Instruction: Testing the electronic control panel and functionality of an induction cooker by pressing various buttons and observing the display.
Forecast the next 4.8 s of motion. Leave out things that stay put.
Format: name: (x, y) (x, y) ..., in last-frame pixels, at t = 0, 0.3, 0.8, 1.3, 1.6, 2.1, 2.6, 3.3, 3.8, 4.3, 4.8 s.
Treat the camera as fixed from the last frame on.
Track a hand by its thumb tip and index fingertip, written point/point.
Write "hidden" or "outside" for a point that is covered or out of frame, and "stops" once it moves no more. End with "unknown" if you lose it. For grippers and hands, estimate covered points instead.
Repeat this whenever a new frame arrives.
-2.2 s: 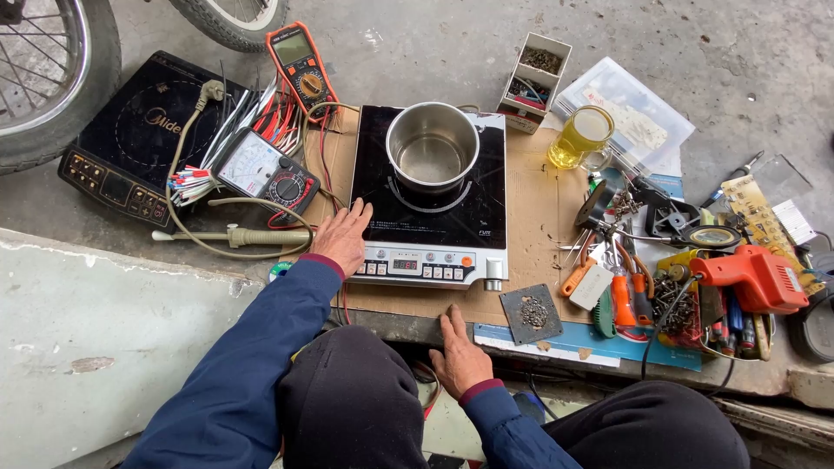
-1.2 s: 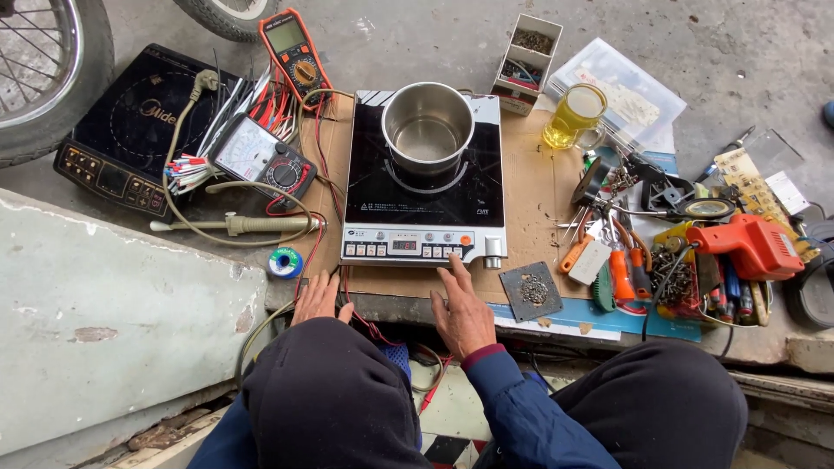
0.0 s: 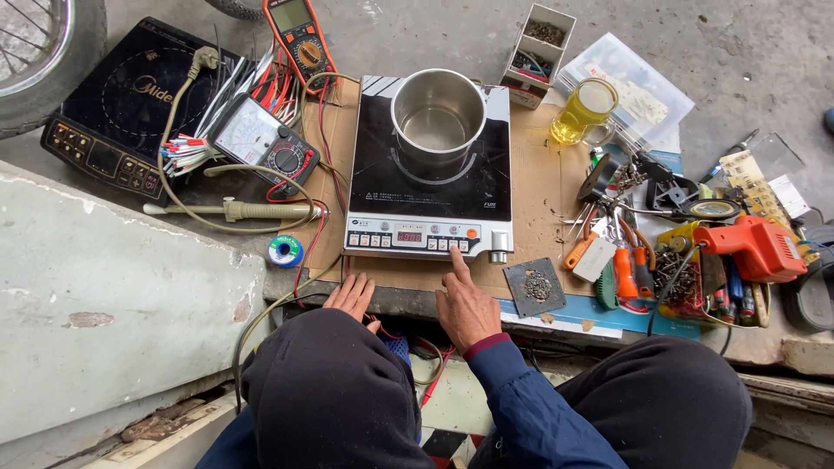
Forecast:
black and silver induction cooker: (431, 167) (431, 167) (431, 167) (431, 167) (431, 167) (431, 167) (431, 167) (432, 179) (439, 179) (439, 177) (440, 187)
left hand: (378, 324)/(374, 281) (379, 324)/(373, 282) (380, 328)/(375, 284) (378, 322)/(374, 280) (382, 332)/(373, 282) (307, 274)/(318, 258) (411, 297)/(406, 281) (349, 267)/(339, 264) (345, 262)/(349, 257) (350, 263)/(351, 267) (365, 267)/(366, 272)
right hand: (440, 296)/(447, 291) (519, 266)/(520, 269) (505, 260)/(509, 263) (504, 281)/(504, 285) (423, 319)/(434, 290) (416, 326)/(429, 297) (423, 323)/(435, 296) (471, 304)/(472, 297) (467, 310)/(472, 302) (492, 289)/(498, 283) (602, 247)/(600, 232)

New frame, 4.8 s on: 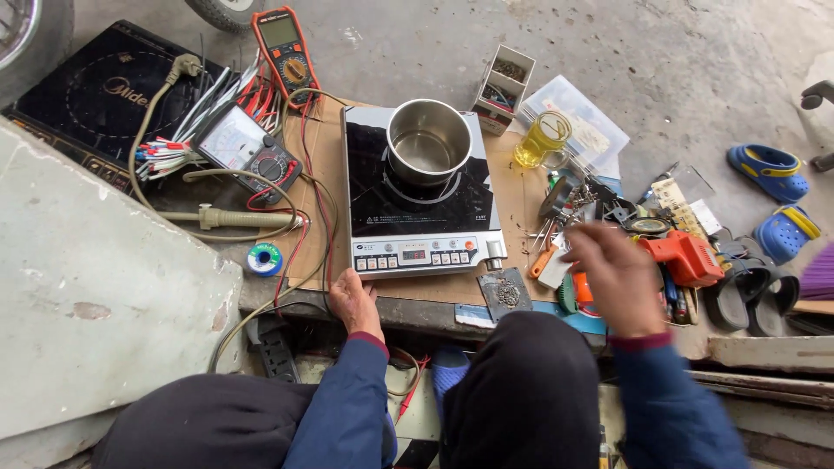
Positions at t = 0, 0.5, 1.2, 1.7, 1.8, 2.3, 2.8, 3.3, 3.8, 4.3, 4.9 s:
right hand: (572, 237)/(569, 225) (454, 296)/(456, 284) (450, 293)/(455, 291) (467, 292)/(466, 291) (495, 289)/(491, 289) (510, 268)/(518, 258) (522, 260)/(513, 265) (505, 259)/(508, 263) (484, 287)/(490, 282) (482, 301)/(483, 286) (459, 315)/(459, 293)

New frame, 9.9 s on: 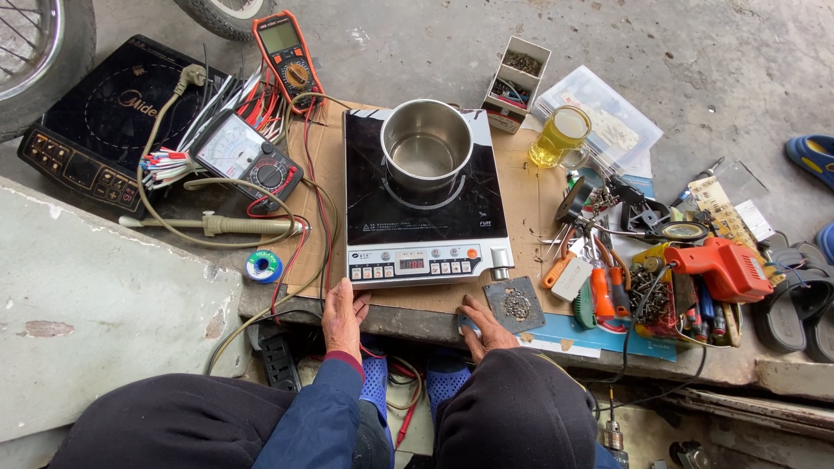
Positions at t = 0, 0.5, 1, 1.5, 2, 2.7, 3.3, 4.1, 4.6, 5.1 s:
right hand: (462, 332)/(458, 310) (462, 332)/(458, 311) (462, 332)/(458, 311) (461, 331)/(457, 309) (461, 330)/(457, 309) (462, 331)/(458, 310) (462, 330)/(458, 309) (463, 330)/(458, 309) (464, 329)/(459, 308) (513, 280)/(523, 266)

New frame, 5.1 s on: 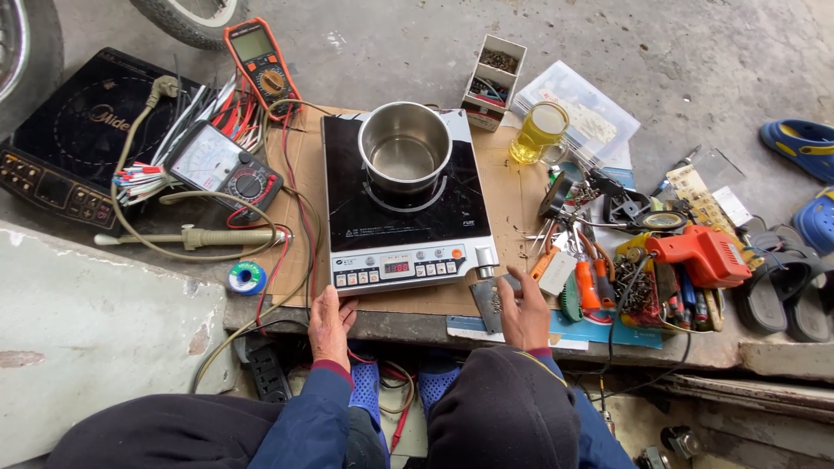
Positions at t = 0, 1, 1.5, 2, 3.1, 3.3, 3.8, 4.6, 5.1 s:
right hand: (498, 280)/(507, 266) (483, 271)/(501, 259) (483, 272)/(504, 257) (478, 273)/(505, 256) (485, 271)/(505, 256) (489, 269)/(503, 255) (496, 268)/(502, 254) (493, 269)/(508, 256) (449, 305)/(451, 297)

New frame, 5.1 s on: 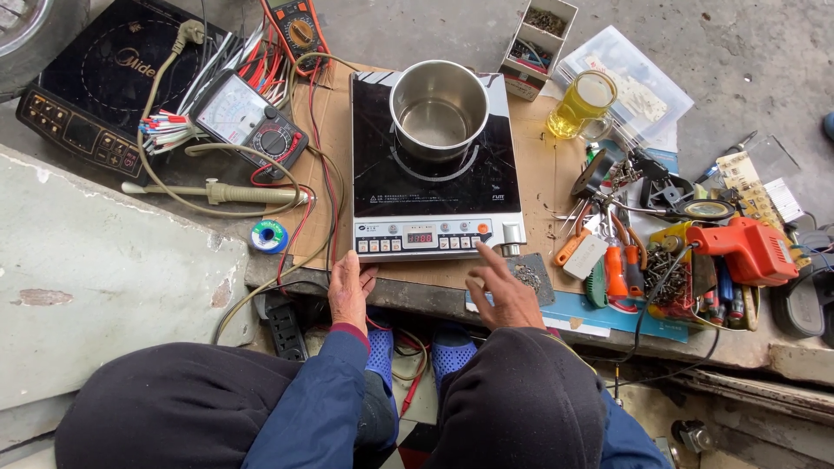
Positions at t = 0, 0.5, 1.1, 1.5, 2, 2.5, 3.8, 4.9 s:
right hand: (472, 284)/(474, 276) (462, 282)/(469, 278) (465, 282)/(473, 276) (469, 271)/(481, 264) (470, 271)/(484, 263) (471, 271)/(484, 266) (454, 276)/(467, 267) (456, 295)/(468, 287)

